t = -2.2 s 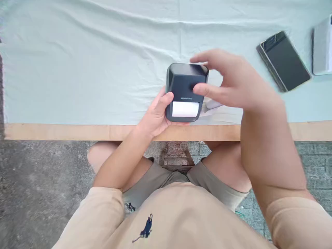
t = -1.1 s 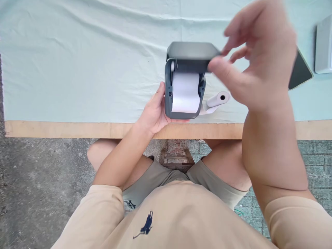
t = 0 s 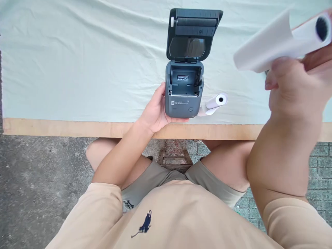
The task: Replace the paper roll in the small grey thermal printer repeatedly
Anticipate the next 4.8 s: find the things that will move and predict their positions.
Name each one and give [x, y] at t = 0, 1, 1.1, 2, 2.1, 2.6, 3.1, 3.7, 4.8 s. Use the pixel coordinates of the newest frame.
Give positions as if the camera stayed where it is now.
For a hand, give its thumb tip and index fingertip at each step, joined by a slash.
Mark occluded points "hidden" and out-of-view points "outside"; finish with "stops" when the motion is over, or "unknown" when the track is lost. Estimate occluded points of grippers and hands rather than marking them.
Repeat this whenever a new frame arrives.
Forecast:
white paper roll with wide black core: [293, 42] [250, 80] stops
white paper roll with narrow core: [216, 102] [215, 101] [217, 100] [190, 83] [191, 83] [186, 83] [187, 84] [187, 109] [185, 92]
left hand: [159, 80]/[181, 82] [157, 79]/[181, 81] [159, 78]/[181, 82] [167, 79]/[182, 82] [168, 79]/[182, 82] [167, 79]/[182, 84] [187, 99]/[179, 87] [184, 90]/[181, 84] [164, 79]/[182, 83]
right hand: [252, 66]/[266, 44] [217, 103]/[215, 105] [221, 103]/[219, 105] [199, 84]/[181, 79] [198, 84]/[181, 77] [189, 93]/[187, 100] [211, 48]/[208, 20] [187, 92]/[189, 68] [203, 70]/[205, 47]

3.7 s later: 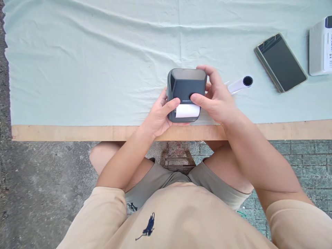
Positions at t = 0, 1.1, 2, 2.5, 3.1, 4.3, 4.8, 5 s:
small grey thermal printer: [186, 95] [183, 91] [184, 96] [180, 89] [175, 87] [183, 93] stops
white paper roll with wide black core: [240, 84] [240, 84] [240, 84] [240, 84] [240, 84] [189, 85] stops
white paper roll with narrow core: [187, 111] [184, 93] [195, 90] [231, 98] [215, 109] stops
left hand: [183, 93]/[180, 86] [163, 82]/[182, 85] [170, 83]/[184, 87] [159, 81]/[181, 84] [157, 78]/[176, 80] [172, 85]/[183, 85] [185, 99]/[178, 85] [188, 103]/[178, 88]
right hand: [187, 94]/[188, 70] [201, 72]/[202, 50] [199, 95]/[194, 96] [221, 110]/[217, 98] [253, 87]/[269, 71] [190, 89]/[176, 83] [189, 98]/[194, 107] [215, 57]/[204, 42]

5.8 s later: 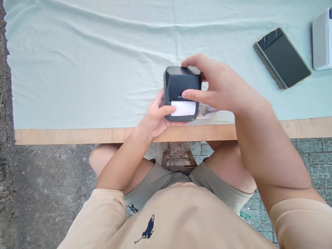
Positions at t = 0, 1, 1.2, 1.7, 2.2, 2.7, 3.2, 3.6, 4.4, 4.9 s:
small grey thermal printer: [182, 94] [183, 92] [182, 92] [181, 96] [180, 92] [173, 89] [177, 90] [180, 89] stops
white paper roll with wide black core: [184, 108] [184, 105] [183, 88] [187, 92] [280, 39] [246, 79] stops
white paper roll with narrow core: [212, 109] [212, 109] [212, 109] [212, 109] [212, 109] [212, 109] [222, 103] [202, 108] [192, 79] [180, 85]
left hand: [183, 104]/[176, 91] [163, 87]/[180, 86] [164, 86]/[179, 84] [167, 85]/[180, 87] [160, 84]/[179, 85] [155, 81]/[175, 80] [160, 82]/[179, 82] [161, 82]/[180, 82] [168, 83]/[182, 84] [161, 80]/[181, 83]
right hand: [183, 92]/[177, 76] [191, 94]/[183, 66] [216, 42]/[237, 50] [194, 90]/[186, 92] [245, 62]/[265, 52] [239, 98]/[252, 84] [211, 113]/[214, 102] [193, 122]/[192, 109] [196, 83]/[185, 76] [180, 94]/[181, 99]

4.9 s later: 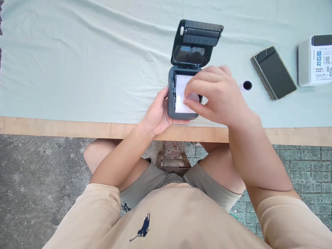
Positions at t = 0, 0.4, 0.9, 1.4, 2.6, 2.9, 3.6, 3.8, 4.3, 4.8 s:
white paper roll with wide black core: [245, 86] [245, 86] [245, 86] [245, 86] [245, 86] [245, 86] [245, 86] [245, 86] [290, 74] [190, 88]
white paper roll with narrow core: [185, 86] [189, 86] [189, 107] [188, 108] [193, 91] [194, 91] [234, 107] [223, 118] stops
left hand: [165, 80]/[184, 85] [188, 100]/[180, 89] [188, 106]/[179, 89] [169, 85]/[184, 86] [174, 86]/[182, 91] [172, 86]/[182, 90] [162, 78]/[181, 87] [167, 82]/[179, 88] [174, 87]/[180, 90] [180, 90]/[178, 90]
right hand: [184, 94]/[184, 100] [191, 90]/[187, 77] [185, 86]/[192, 65] [186, 93]/[187, 67] [196, 92]/[188, 91] [195, 92]/[189, 94] [223, 121]/[225, 114] [239, 103]/[247, 99] [271, 93]/[266, 71] [194, 90]/[187, 87]

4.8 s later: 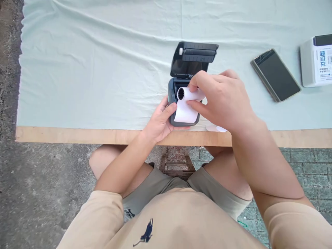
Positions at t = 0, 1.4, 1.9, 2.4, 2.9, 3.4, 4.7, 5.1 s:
white paper roll with wide black core: [191, 94] [187, 114] [184, 115] [184, 117] [189, 115] [187, 114] [194, 96] [212, 94]
left hand: [180, 97]/[179, 96] [183, 100]/[181, 94] [168, 89]/[180, 90] [171, 90]/[183, 92] [170, 91]/[186, 94] [167, 91]/[188, 96] [169, 91]/[185, 95] [164, 87]/[184, 91]
right hand: [195, 96]/[188, 93] [187, 101]/[180, 81] [185, 103]/[177, 81] [196, 110]/[182, 82] [186, 104]/[182, 82] [190, 113]/[179, 77] [197, 101]/[193, 99] unknown

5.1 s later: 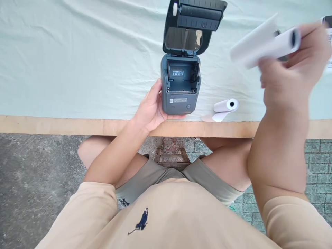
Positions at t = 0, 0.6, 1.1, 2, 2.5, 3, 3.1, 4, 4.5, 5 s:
white paper roll with wide black core: [209, 80] [240, 76] stops
white paper roll with narrow core: [226, 106] [226, 104] [201, 103] [186, 79] [183, 81] [184, 104] [183, 104] [181, 104] [183, 81] [187, 83]
left hand: [156, 72]/[179, 78] [149, 69]/[175, 73] [155, 68]/[181, 76] [173, 85]/[177, 78] [183, 96]/[175, 82] [182, 102]/[176, 81] [181, 95]/[174, 79] [164, 76]/[180, 77] [163, 80]/[176, 80] [163, 76]/[177, 79]

